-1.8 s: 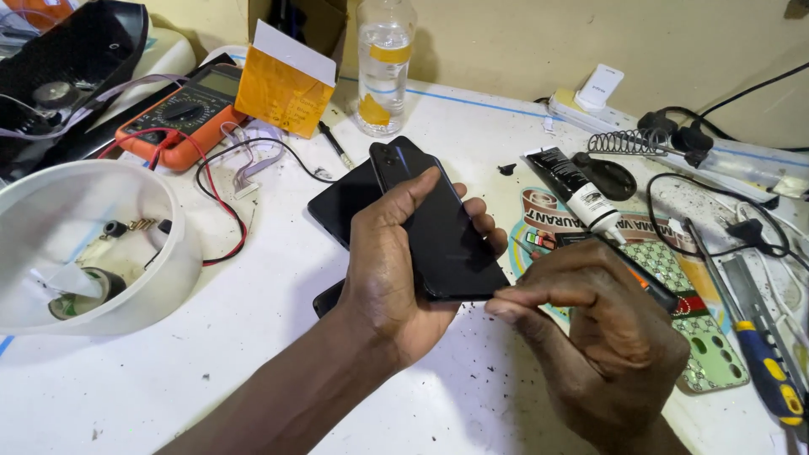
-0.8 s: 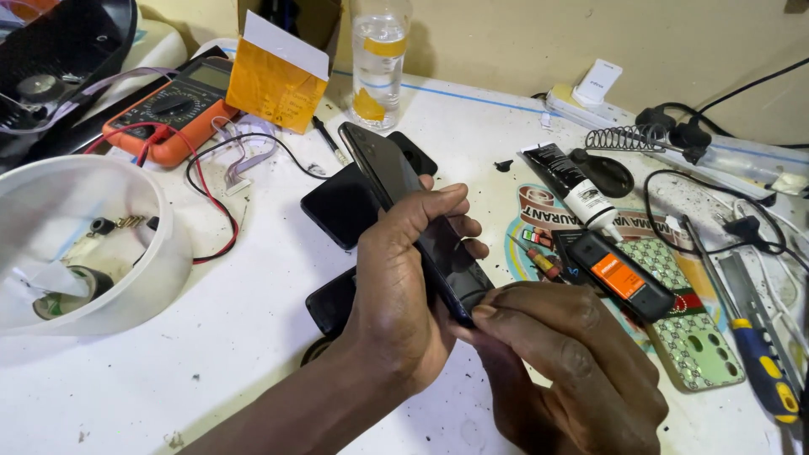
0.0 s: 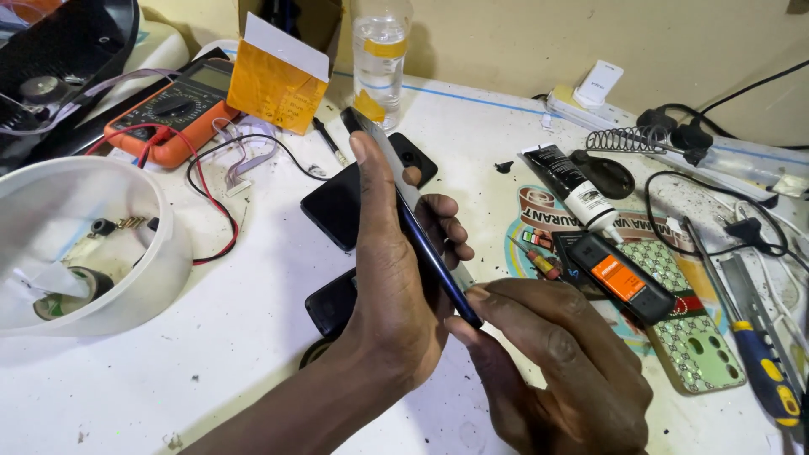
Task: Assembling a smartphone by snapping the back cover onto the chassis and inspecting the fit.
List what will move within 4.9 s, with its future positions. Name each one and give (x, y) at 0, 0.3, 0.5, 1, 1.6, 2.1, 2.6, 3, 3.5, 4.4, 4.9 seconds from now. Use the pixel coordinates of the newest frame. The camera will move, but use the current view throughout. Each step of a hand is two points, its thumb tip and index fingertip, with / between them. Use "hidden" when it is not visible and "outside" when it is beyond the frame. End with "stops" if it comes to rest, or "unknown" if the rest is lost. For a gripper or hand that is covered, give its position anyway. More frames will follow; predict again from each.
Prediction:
dark blue smartphone: (412, 219) (417, 215) (419, 213) (428, 219) (428, 223) (448, 232) (430, 200) (425, 203) (449, 235) (509, 291) (495, 295)
left hand: (343, 152)/(413, 181) (341, 154)/(421, 171) (353, 157)/(423, 162) (425, 139)/(455, 186) (422, 143)/(451, 183) (435, 150)/(472, 184) (490, 182)/(465, 166) (479, 179)/(463, 174) (452, 143)/(492, 188) (576, 330)/(536, 213) (529, 228)/(539, 212)
right hand: (460, 321)/(476, 294) (442, 332)/(461, 284) (451, 323)/(454, 271) (435, 332)/(476, 309) (450, 333)/(492, 315) (455, 332)/(488, 331) (463, 300)/(501, 258) (500, 270)/(486, 256) (584, 235)/(569, 204) (569, 239)/(577, 202) (531, 312)/(556, 169)

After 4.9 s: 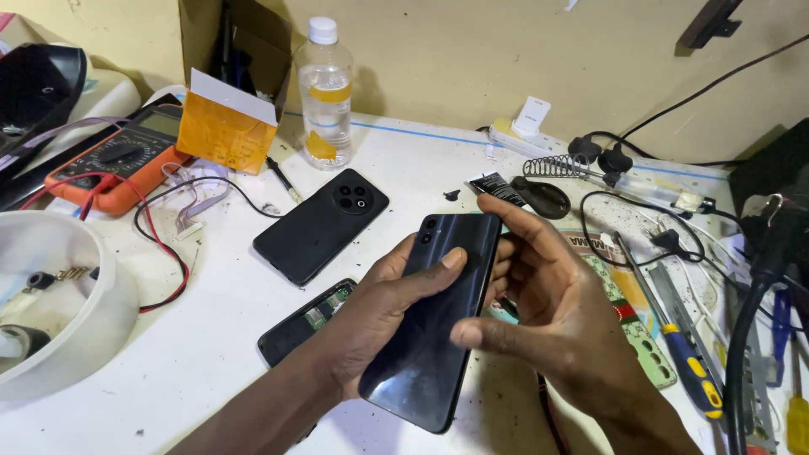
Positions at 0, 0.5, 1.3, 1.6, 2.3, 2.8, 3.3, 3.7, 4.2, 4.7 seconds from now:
dark blue smartphone: (434, 318) (431, 305) (462, 333) (479, 343) (506, 317) (498, 334) (519, 306) (516, 300) (516, 308) (513, 306)
left hand: (458, 254)/(473, 237) (459, 247)/(457, 223) (491, 281)/(494, 226) (511, 306)/(495, 281) (495, 304)/(488, 295) (494, 291)/(495, 309) (531, 354)/(563, 286) (491, 357)/(537, 220) (506, 356)/(530, 228) (499, 344)/(525, 222)
right hand: (461, 332)/(481, 198) (471, 311)/(485, 198) (522, 240)/(527, 251) (506, 257)/(508, 261) (517, 267)/(509, 260) (513, 264)/(512, 269) (549, 249)/(564, 207) (519, 266)/(545, 208) (539, 244)/(535, 202) (525, 252)/(538, 206)

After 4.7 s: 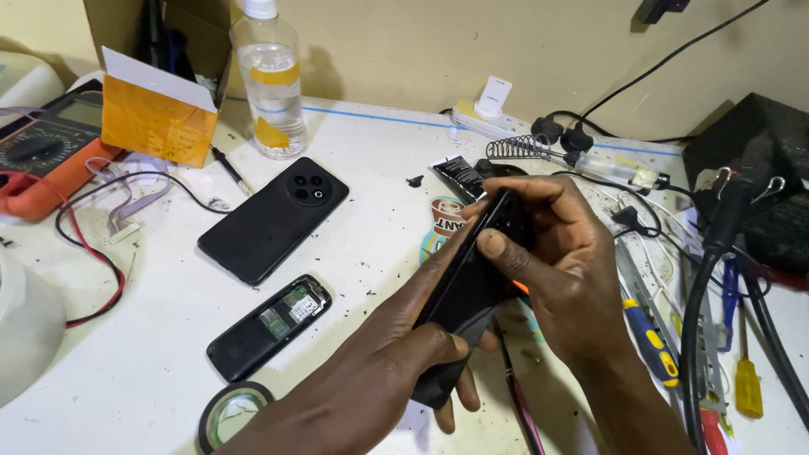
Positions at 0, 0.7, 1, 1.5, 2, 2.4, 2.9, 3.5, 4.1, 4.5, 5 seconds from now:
dark blue smartphone: (470, 296) (359, 266) (353, 295) (344, 286) (352, 294) (356, 298) (421, 236) (462, 259) (446, 268) (454, 256) (463, 261)
left hand: (453, 338)/(481, 207) (354, 196)/(322, 181) (364, 206)/(318, 202) (356, 200)/(308, 192) (358, 205)/(319, 194) (363, 211)/(321, 203) (388, 206)/(392, 174) (439, 260)/(441, 244) (440, 260)/(425, 246) (448, 261)/(440, 246) (453, 272)/(442, 261)
right hand: (481, 239)/(494, 190) (421, 279)/(410, 260) (407, 280)/(414, 304) (401, 304)/(386, 284) (406, 291)/(406, 292) (399, 279)/(415, 306) (470, 242)/(473, 225) (464, 260)/(489, 237) (500, 251)/(477, 230) (485, 261)/(518, 234) (472, 266)/(487, 247)

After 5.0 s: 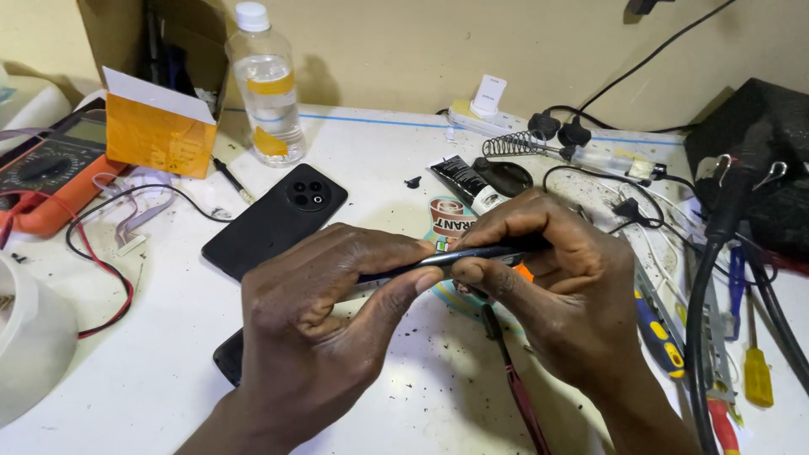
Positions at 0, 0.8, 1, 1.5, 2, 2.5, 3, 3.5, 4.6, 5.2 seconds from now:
dark blue smartphone: (449, 260) (425, 256) (420, 258) (424, 275) (402, 323) (384, 327) (349, 297) (348, 297) (273, 244) (314, 237)
left hand: (437, 271)/(425, 261) (414, 248)/(405, 243) (404, 242)/(403, 234) (407, 240)/(410, 225) (405, 239)/(409, 252) (377, 221)/(371, 232) (379, 223)/(347, 214) (372, 215)/(333, 215) (240, 151)/(255, 148) (360, 227)/(358, 189)
right hand: (460, 264)/(475, 245) (504, 240)/(525, 216) (531, 205)/(521, 193) (503, 222)/(499, 213) (461, 260)/(456, 252) (432, 251)/(435, 284) (394, 302)/(393, 280) (394, 284)/(399, 298) (335, 359)/(333, 313) (393, 293)/(404, 327)

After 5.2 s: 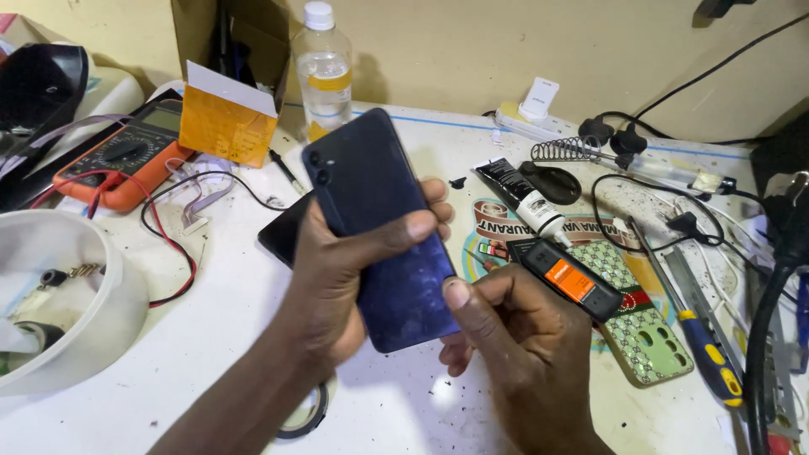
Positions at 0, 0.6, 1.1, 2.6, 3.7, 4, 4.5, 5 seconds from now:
dark blue smartphone: (383, 230) (387, 230) (382, 228) (394, 261) (416, 278) (408, 271) (384, 248) (386, 264)
left hand: (431, 224)/(426, 187) (431, 211)/(423, 222) (409, 201)/(425, 184) (353, 192)/(399, 220) (372, 207)/(442, 248) (361, 198)/(432, 235) (308, 182)/(429, 240) (313, 202)/(413, 232)
right hand: (455, 290)/(462, 325) (435, 315)/(460, 317) (454, 289)/(458, 272) (430, 308)/(462, 292) (434, 334)/(483, 310) (432, 322)/(451, 307) (398, 356)/(365, 303) (390, 354)/(412, 349)

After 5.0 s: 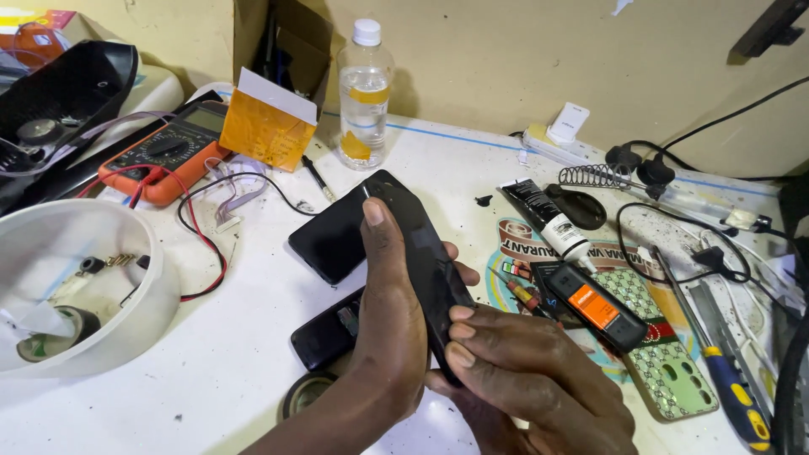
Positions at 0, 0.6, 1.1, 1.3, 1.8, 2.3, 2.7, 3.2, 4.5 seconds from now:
dark blue smartphone: (423, 278) (410, 257) (431, 268) (432, 265) (484, 311) (513, 343) (521, 345) (533, 354) (505, 357)
left hand: (356, 212)/(446, 248) (348, 197)/(438, 246) (387, 195)/(445, 190) (395, 194)/(441, 184) (533, 262)/(550, 242) (536, 413)/(573, 288) (533, 408)/(582, 274) outside/(593, 426) (560, 334)/(556, 298)
right hand: (425, 368)/(450, 365) (421, 418)/(420, 318) (397, 428)/(435, 283) (407, 427)/(434, 270) (522, 289)/(545, 195) (535, 326)/(545, 252) (525, 343)/(547, 263) (560, 292)/(559, 265) (573, 259)/(545, 250)

